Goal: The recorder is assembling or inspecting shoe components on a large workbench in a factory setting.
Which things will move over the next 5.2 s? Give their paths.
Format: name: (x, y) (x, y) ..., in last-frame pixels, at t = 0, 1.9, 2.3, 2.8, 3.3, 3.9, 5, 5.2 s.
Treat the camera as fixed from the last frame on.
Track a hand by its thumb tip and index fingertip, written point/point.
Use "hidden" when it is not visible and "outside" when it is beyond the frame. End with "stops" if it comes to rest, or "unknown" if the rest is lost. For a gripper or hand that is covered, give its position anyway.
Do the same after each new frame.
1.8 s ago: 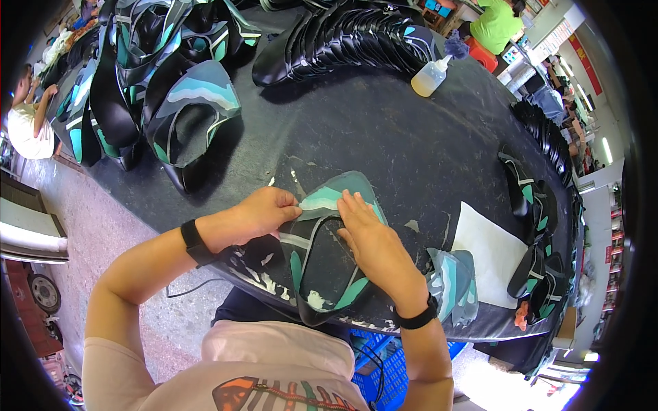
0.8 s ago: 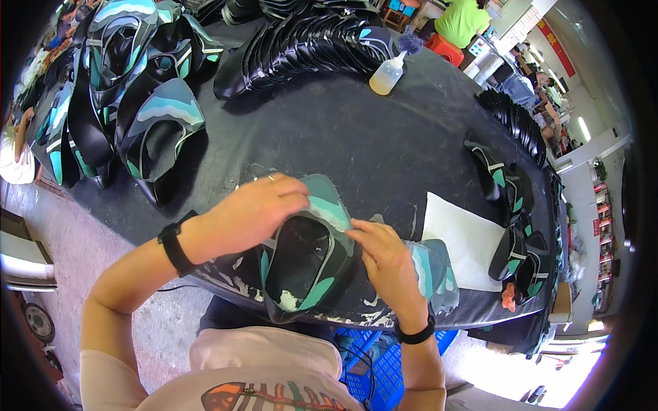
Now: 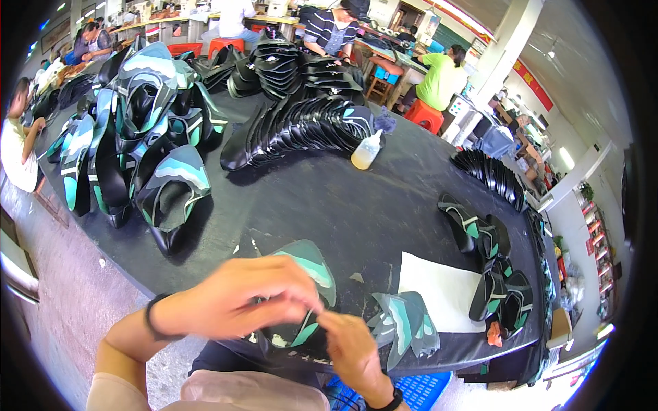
black shoe upper with teal wave toe: (303, 283) (291, 297) (284, 282) (293, 297) (247, 267) (49, 77) hidden hidden
left hand: (299, 322)/(316, 307) (103, 373)/(139, 401) (152, 353)/(205, 379) (290, 365)/(284, 347) (230, 346)/(224, 331) (54, 94)/(37, 75) (195, 302)/(191, 304) (201, 310)/(202, 312)
right hand: (334, 335)/(323, 319) (287, 368)/(270, 356) (282, 362)/(267, 347) (342, 348)/(328, 337) (364, 338)/(355, 332) (357, 331)/(345, 323) (470, 319)/(484, 307) (465, 315)/(477, 308)

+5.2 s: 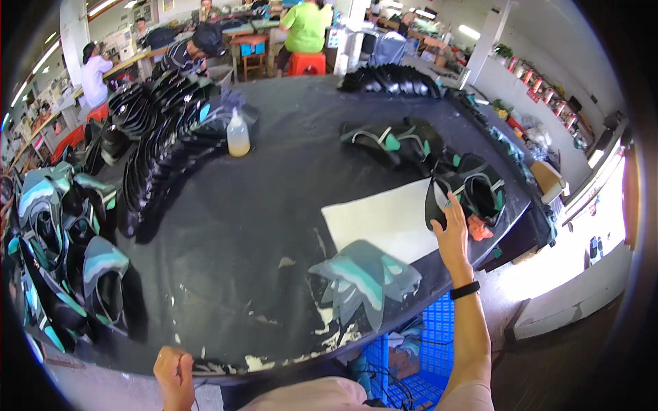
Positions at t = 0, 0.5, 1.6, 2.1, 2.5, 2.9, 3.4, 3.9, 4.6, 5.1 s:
black shoe upper with green heel trim: (440, 200) (244, 307) (234, 321) (239, 323) stops
teal wave-pattern toe overlay: (362, 275) (362, 275) (320, 253) (288, 223) (213, 238) (206, 264) (225, 254) (239, 286) stops
left hand: (186, 362)/(187, 363) (206, 320)/(192, 291) (209, 298)/(204, 265) (252, 246)/(261, 249) (173, 262)/(184, 263) (182, 296)/(191, 299) (192, 278)/(196, 285) (219, 305)/(212, 314) stops
right hand: (434, 225)/(443, 212) (270, 365)/(268, 348) (361, 257)/(353, 254) (303, 289)/(294, 258) (326, 251)/(324, 228) (251, 264)/(262, 271) (266, 268)/(269, 265) (284, 294)/(297, 294) (284, 297)/(298, 299) (287, 293)/(302, 295)

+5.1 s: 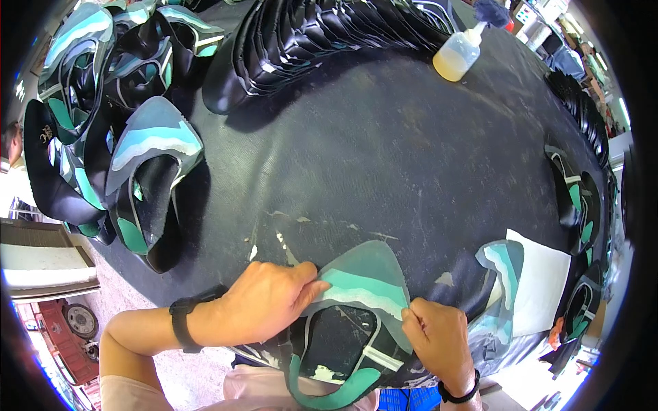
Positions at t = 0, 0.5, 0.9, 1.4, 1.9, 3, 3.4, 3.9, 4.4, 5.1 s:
black shoe upper with green heel trim: (341, 341) (341, 341) (336, 349) (332, 352) (332, 354) (323, 361) (317, 362) (332, 345) (342, 375) (348, 373)
teal wave-pattern toe overlay: (365, 279) (366, 289) (354, 297) (340, 308) (344, 309) (364, 325) (358, 317) (371, 296) (376, 318) (377, 313)
left hand: (323, 288)/(300, 289) (321, 284)/(301, 285) (324, 278)/(304, 278) (295, 291)/(288, 281) (294, 286)/(288, 270) (339, 266)/(325, 272) (347, 268)/(326, 276) (341, 276)/(326, 268) (364, 337)/(392, 323) (359, 358)/(395, 329)
right hand: (410, 314)/(423, 326) (400, 310)/(418, 321) (403, 310)/(374, 277) (393, 312)/(371, 284) (394, 311)/(372, 284) (317, 329)/(316, 324) (306, 301)/(308, 300) (345, 370)/(327, 347) (421, 340)/(421, 334) (414, 347)/(411, 334)

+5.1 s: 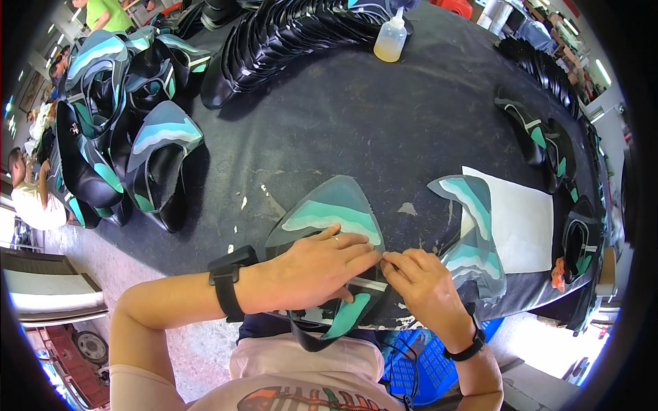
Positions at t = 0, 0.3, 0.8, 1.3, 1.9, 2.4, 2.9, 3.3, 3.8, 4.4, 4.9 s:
black shoe upper with green heel trim: (327, 286) (327, 283) (329, 268) (317, 269) (160, 151) (142, 139) stops
teal wave-pattern toe overlay: (334, 211) (335, 211) (343, 209) (335, 225) (146, 91) (133, 101) stops
black shoe upper with green heel trim: (579, 241) (579, 241) (579, 241) (579, 241) (579, 241) (579, 241) (578, 240) (590, 233) (379, 247) (328, 262) (327, 290)
teal wave-pattern toe overlay: (467, 199) (467, 199) (467, 199) (467, 199) (467, 199) (467, 199) (467, 199) (467, 199) (467, 199) (479, 175) (319, 229)
left hand: (347, 298)/(374, 263) (360, 279)/(362, 251) (303, 217)/(292, 195) (305, 216)/(294, 191) (183, 248)/(161, 232) (141, 208)/(132, 197) (232, 262)/(237, 249) (266, 276)/(272, 266) (294, 252)/(290, 205) (300, 283)/(288, 218) (287, 245)/(275, 245)
right hand: (398, 283)/(391, 268) (411, 272)/(401, 253) (410, 292)/(402, 272) (305, 345)/(308, 325) (226, 254)/(202, 232) (439, 247)/(450, 220) (560, 266)/(570, 260) (579, 265)/(583, 259) (349, 346)/(349, 328) (489, 204)/(497, 198) (354, 234)/(360, 238)

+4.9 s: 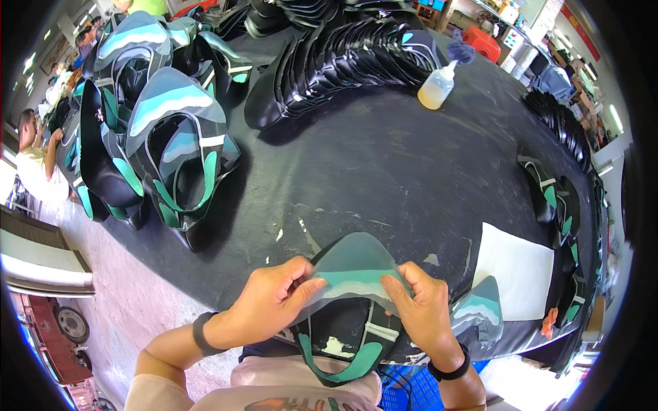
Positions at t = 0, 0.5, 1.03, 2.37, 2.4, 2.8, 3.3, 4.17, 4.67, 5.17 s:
black shoe upper with green heel trim: (344, 324) (344, 324) (344, 324) (342, 318) (341, 319) (342, 315) (338, 312) (335, 318) (344, 313) (363, 305)
teal wave-pattern toe overlay: (355, 272) (348, 274) (349, 267) (338, 265) (338, 266) (339, 261) (346, 261) (343, 260) (342, 257) (356, 269)
left hand: (323, 285)/(308, 281) (320, 284)/(303, 280) (320, 267)/(306, 263) (307, 268)/(291, 259) (302, 271)/(285, 261) (317, 280)/(306, 278) (305, 271)/(296, 257) (349, 334)/(376, 313) (356, 330)/(388, 304) (339, 374)/(339, 357)
right hand: (385, 280)/(388, 283) (383, 289)/(394, 299) (382, 284)/(396, 295) (382, 288)/(354, 264) (383, 288)/(354, 265) (378, 285)/(355, 258) (421, 279)/(414, 249) (401, 320)/(396, 314) (399, 351)/(390, 344) (355, 370)/(357, 364)

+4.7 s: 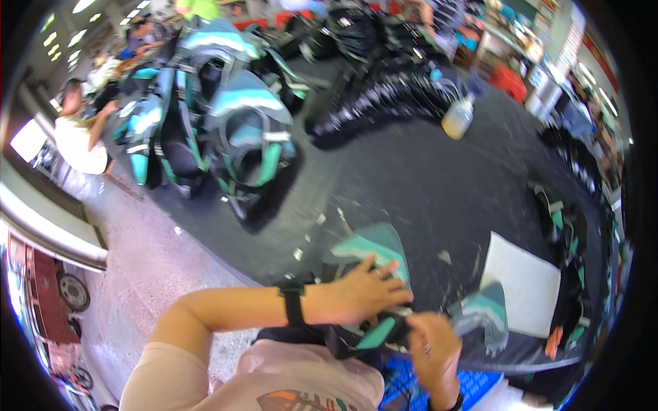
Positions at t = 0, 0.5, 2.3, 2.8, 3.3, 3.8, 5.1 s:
black shoe upper with green heel trim: (365, 303) (381, 290) hidden hidden hidden hidden hidden
teal wave-pattern toe overlay: (372, 247) (386, 247) hidden hidden hidden hidden hidden
black shoe upper with green heel trim: (572, 319) hidden (578, 319) (552, 316) (499, 306) (390, 274) (388, 296)
teal wave-pattern toe overlay: (485, 311) (485, 311) (485, 311) (485, 311) (485, 311) (485, 311) (423, 243)
left hand: (374, 320)/(406, 296) (357, 346)/(361, 326) (216, 189)/(211, 173) (292, 239)/(305, 226) (372, 296)/(381, 279) (347, 296)/(351, 256) (401, 239)/(385, 236)
right hand: (412, 335)/(406, 324) (370, 350)/(374, 341) (559, 338)/(572, 330) unknown

